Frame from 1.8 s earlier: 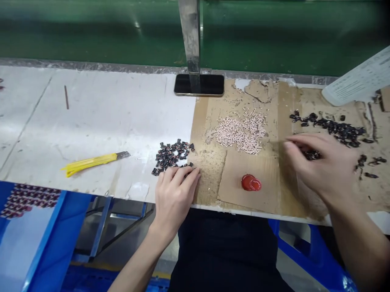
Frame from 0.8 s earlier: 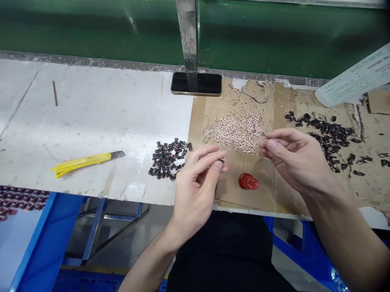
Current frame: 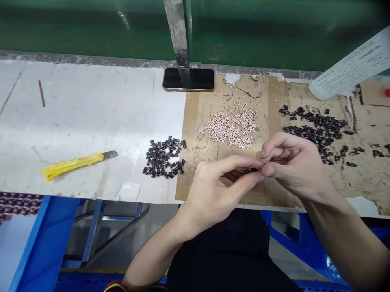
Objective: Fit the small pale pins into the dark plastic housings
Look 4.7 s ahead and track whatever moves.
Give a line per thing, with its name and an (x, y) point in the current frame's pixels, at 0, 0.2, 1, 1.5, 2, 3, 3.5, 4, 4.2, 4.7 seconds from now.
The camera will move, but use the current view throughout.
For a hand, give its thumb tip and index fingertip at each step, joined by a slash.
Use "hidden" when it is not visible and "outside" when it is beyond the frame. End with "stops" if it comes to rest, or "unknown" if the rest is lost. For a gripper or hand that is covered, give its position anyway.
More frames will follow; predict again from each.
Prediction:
dark plastic housing: (251, 170) (246, 169) hidden hidden (230, 171) (249, 182) (249, 182) (246, 182) (249, 181) (254, 179)
small pale pin: (262, 163) (261, 167) (253, 176) (252, 182) (255, 182) (254, 182) (252, 181) (247, 182) (250, 181) (256, 179)
left hand: (264, 177)/(269, 168) (256, 170)/(262, 170) (249, 180)/(258, 181) (218, 172)/(227, 167) (226, 175)/(231, 168) (243, 189)/(251, 178) (250, 183)/(241, 177) (255, 184)/(232, 188) (249, 182)/(232, 190) (260, 183)/(236, 194)
right hand: (257, 172)/(263, 158) (257, 163)/(260, 158) (254, 175)/(254, 179) (256, 186)/(255, 185) (257, 184)/(257, 185) (252, 182)/(253, 185) (249, 184)/(251, 179) (247, 190)/(248, 182) (247, 191)/(252, 181) (248, 186)/(254, 179)

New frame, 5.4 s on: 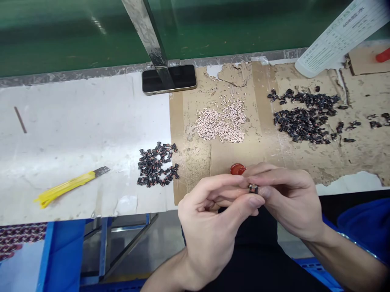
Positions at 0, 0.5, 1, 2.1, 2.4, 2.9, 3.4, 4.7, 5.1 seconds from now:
dark plastic housing: hidden hidden hidden (242, 160) (237, 166) (231, 174) (227, 180) (245, 181) (244, 181)
small pale pin: hidden hidden hidden (255, 152) (254, 158) (252, 175) (254, 177) (249, 179) (248, 180)
left hand: (274, 194)/(246, 181) (261, 186)/(247, 174) (177, 154)/(183, 151) (240, 162)/(245, 155) (247, 168)/(255, 168) (246, 177)/(254, 180) (234, 184)/(232, 176) (244, 182)/(242, 179) (238, 188)/(246, 184)

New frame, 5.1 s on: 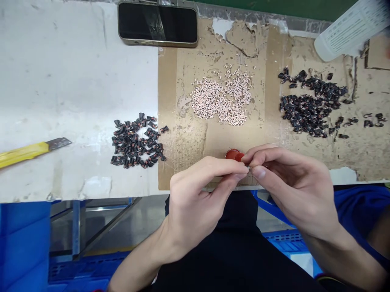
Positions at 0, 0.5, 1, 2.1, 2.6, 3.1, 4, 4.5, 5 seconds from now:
dark plastic housing: (247, 169) (249, 171) (256, 167) hidden hidden hidden hidden hidden hidden
small pale pin: (250, 168) (252, 171) (259, 167) hidden hidden hidden hidden hidden hidden
dark plastic housing: hidden hidden hidden hidden (154, 153) (179, 145) hidden hidden hidden
small pale pin: hidden hidden hidden hidden hidden (240, 96) (263, 139) (258, 155) (256, 171)
left hand: (237, 175)/(251, 172) (248, 175)/(245, 170) (267, 173)/(243, 168) (163, 157)/(161, 146) (146, 156)/(150, 149) (185, 145)/(178, 129) (253, 151)/(265, 148) (248, 157)/(261, 157) (245, 174)/(254, 172)
right hand: (250, 167)/(251, 170) (252, 174)/(254, 174) (255, 171)/(259, 167) unknown

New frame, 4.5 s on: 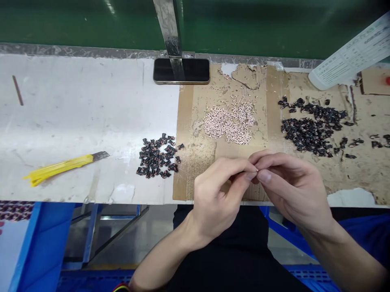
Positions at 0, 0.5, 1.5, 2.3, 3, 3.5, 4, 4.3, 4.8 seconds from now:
small pale pin: (258, 172) (259, 186) (265, 182) (255, 183) hidden hidden hidden hidden hidden
dark plastic housing: hidden hidden hidden hidden hidden (179, 159) (183, 176) (197, 175) (224, 174)
small pale pin: hidden hidden hidden hidden hidden hidden (233, 128) (259, 134) (265, 160)
left hand: (250, 173)/(259, 174) (249, 188)/(257, 186) (251, 187)/(252, 180) (250, 188)/(247, 183) (197, 173)/(193, 160) (178, 167)/(183, 154) (185, 175)/(188, 171) (234, 165)/(239, 152) (260, 168)/(268, 165)
right hand: (255, 174)/(258, 171) (257, 184)/(258, 186) (263, 181)/(264, 182) (252, 187)/(255, 181) unknown

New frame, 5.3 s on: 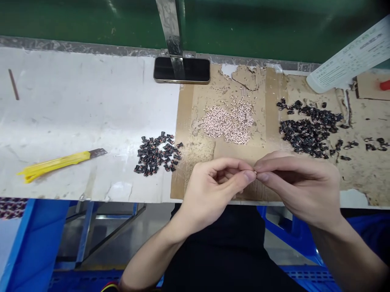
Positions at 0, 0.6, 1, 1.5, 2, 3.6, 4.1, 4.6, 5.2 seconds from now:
dark plastic housing: (253, 172) (221, 168) (221, 168) (245, 180) (245, 181) hidden hidden hidden hidden
small pale pin: (257, 173) (247, 180) (247, 180) (252, 180) (247, 181) hidden hidden hidden hidden
small pale pin: hidden hidden hidden hidden hidden hidden hidden (243, 123) (263, 153)
left hand: (271, 173)/(257, 178) (228, 172)/(224, 166) (223, 170)/(226, 165) (245, 183)/(245, 174) (245, 185)/(243, 179) (184, 171)/(180, 161) (173, 175)/(178, 168) (167, 181)/(176, 174) (255, 165)/(265, 158)
right hand: (253, 175)/(255, 174) (254, 183)/(249, 180) (253, 182)/(247, 179) (253, 182)/(252, 180) (246, 184)/(247, 180) unknown

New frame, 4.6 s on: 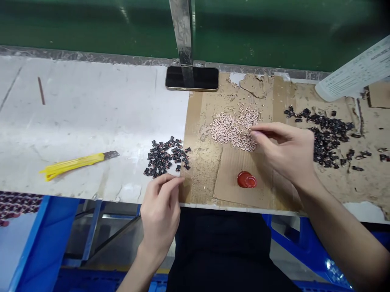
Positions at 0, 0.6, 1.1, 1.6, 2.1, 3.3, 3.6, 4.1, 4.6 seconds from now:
dark plastic housing: hidden hidden (260, 177) (236, 171) (216, 167) (258, 191) (260, 190) (264, 192) (293, 142)
small pale pin: (250, 131) (271, 162) (263, 177) (267, 183) (254, 186) (262, 192) (263, 190) hidden hidden
left hand: (175, 184)/(184, 178) (264, 174)/(274, 167) (260, 177)/(264, 184) (270, 191)/(273, 201) (217, 170)/(221, 163) (256, 192)/(255, 185) (259, 191)/(249, 190) (276, 195)/(251, 183) (190, 176)/(192, 170)
right hand: (253, 134)/(250, 130) (271, 162)/(276, 155) (261, 178)/(263, 174) (267, 188)/(268, 186) (259, 189)/(258, 188) (264, 194)/(263, 194) (260, 192)/(263, 189) unknown

